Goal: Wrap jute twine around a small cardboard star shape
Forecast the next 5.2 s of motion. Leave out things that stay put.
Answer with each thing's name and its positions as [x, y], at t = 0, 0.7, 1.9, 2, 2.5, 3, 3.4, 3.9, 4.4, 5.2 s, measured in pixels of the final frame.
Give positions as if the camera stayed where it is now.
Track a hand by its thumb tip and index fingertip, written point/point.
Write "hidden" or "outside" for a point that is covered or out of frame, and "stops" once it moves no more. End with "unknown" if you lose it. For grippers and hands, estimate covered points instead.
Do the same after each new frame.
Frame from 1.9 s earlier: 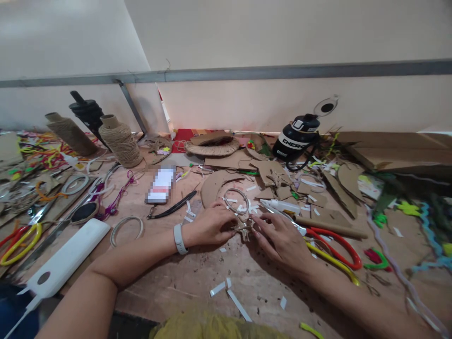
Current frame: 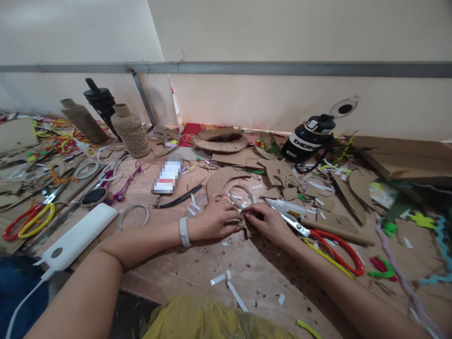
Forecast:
thin tape roll: [240, 196] [240, 196] [240, 196] [240, 196] [240, 196] [240, 196] [240, 196] [240, 196] [240, 196] [255, 189]
red-handled scissors: [311, 233] [311, 233] [311, 233] [311, 233] [311, 233] [311, 233] [311, 233] [311, 233] [311, 233] [322, 229]
small white glue bottle: [288, 206] [288, 206] [288, 206] [288, 206] [288, 206] [288, 206] [288, 206] [288, 206] [288, 206] [306, 200]
left hand: [241, 229]/[241, 222] [241, 229]/[240, 223] [241, 228]/[243, 224] [241, 229]/[243, 224] [241, 228]/[243, 223] [241, 229]/[243, 224] [246, 236]/[249, 211] [247, 239]/[249, 215] [244, 232]/[247, 224] [242, 233]/[246, 227]
right hand: [247, 214]/[241, 213] [246, 216]/[241, 215] [246, 214]/[241, 214] [246, 214]/[241, 214] [245, 213]/[241, 214] [246, 213]/[240, 213] [249, 210]/[243, 210] [250, 210]/[243, 208] [254, 209]/[247, 202] [271, 202]/[266, 193]

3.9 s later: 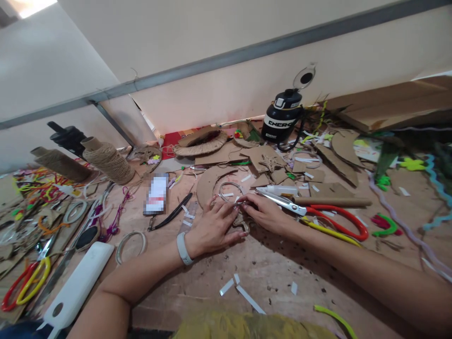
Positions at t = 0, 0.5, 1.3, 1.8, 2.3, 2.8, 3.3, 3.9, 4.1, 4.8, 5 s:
thin tape roll: [230, 194] [230, 194] [241, 183] stops
red-handled scissors: [307, 211] [307, 211] [314, 204] [310, 203] stops
small white glue bottle: [280, 190] [280, 190] [290, 180] [286, 181] stops
left hand: [246, 236]/[242, 211] [241, 230]/[243, 220] [238, 232]/[242, 224] [240, 231]/[244, 226] [239, 230]/[244, 226] [239, 230]/[244, 227] [240, 232]/[242, 230] [238, 234]/[242, 233] [238, 234]/[242, 232] [239, 235]/[245, 233] [238, 236]/[246, 233]
right hand: [243, 205]/[236, 204] [245, 203]/[238, 198] [258, 192]/[252, 184] [258, 223]/[254, 224] [255, 238]/[249, 235] [253, 239]/[248, 237] [254, 238]/[248, 236] [254, 241]/[244, 236] [254, 242]/[245, 236] stops

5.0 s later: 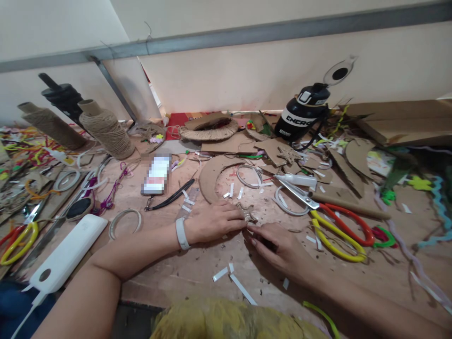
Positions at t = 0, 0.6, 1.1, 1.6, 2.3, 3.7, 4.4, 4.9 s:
right hand: [253, 238]/[244, 231] [254, 232]/[251, 233] [254, 225]/[250, 226] [255, 225]/[250, 227] [253, 223]/[248, 226] [252, 217]/[251, 219] stops

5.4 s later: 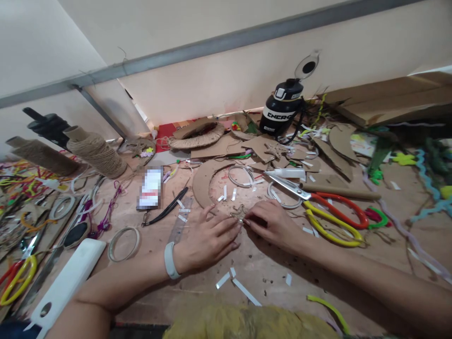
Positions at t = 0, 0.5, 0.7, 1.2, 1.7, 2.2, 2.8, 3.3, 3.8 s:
left hand: [238, 245]/[243, 227] [243, 268]/[244, 220] [242, 268]/[244, 218] [242, 270]/[245, 217] [243, 273]/[245, 219] [243, 271]/[244, 219] [243, 273]/[244, 220] [244, 272]/[245, 219] [244, 268]/[244, 219]
right hand: [247, 219]/[248, 221] [247, 219]/[248, 222] [248, 219]/[247, 221] [248, 219]/[248, 220] [250, 217]/[247, 219] [245, 217]/[237, 204] [251, 209]/[238, 199] [245, 218]/[236, 204] [254, 225]/[251, 219]

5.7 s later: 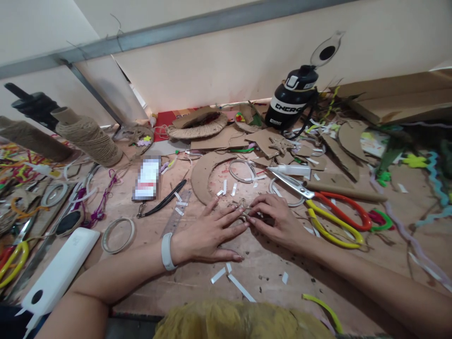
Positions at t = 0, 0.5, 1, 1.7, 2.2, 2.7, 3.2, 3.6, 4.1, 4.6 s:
right hand: [252, 216]/[251, 217] [252, 217]/[250, 217] [252, 218]/[250, 217] [251, 218]/[250, 218] [251, 219]/[249, 216] [251, 240]/[243, 212] [247, 244]/[242, 210] [246, 245]/[241, 210] [257, 220]/[253, 220] [254, 227]/[251, 229]

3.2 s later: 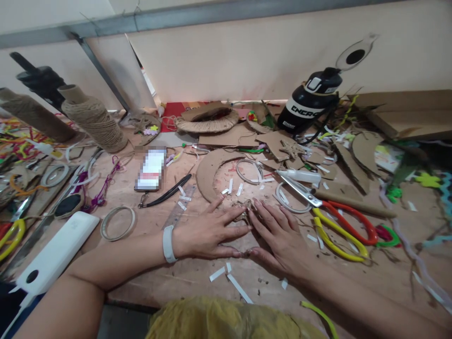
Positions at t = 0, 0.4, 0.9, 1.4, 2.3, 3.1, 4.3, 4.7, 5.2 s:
left hand: [242, 258]/[252, 228] [242, 257]/[253, 229] [241, 258]/[253, 229] [242, 258]/[252, 230] [242, 259]/[249, 218] stops
right hand: [249, 246]/[248, 211] [248, 246]/[246, 211] [261, 223]/[258, 222] [259, 230]/[255, 231] [258, 230]/[256, 231] [257, 235]/[253, 234] [256, 232]/[252, 232] [256, 232]/[252, 232] [256, 230]/[250, 223]

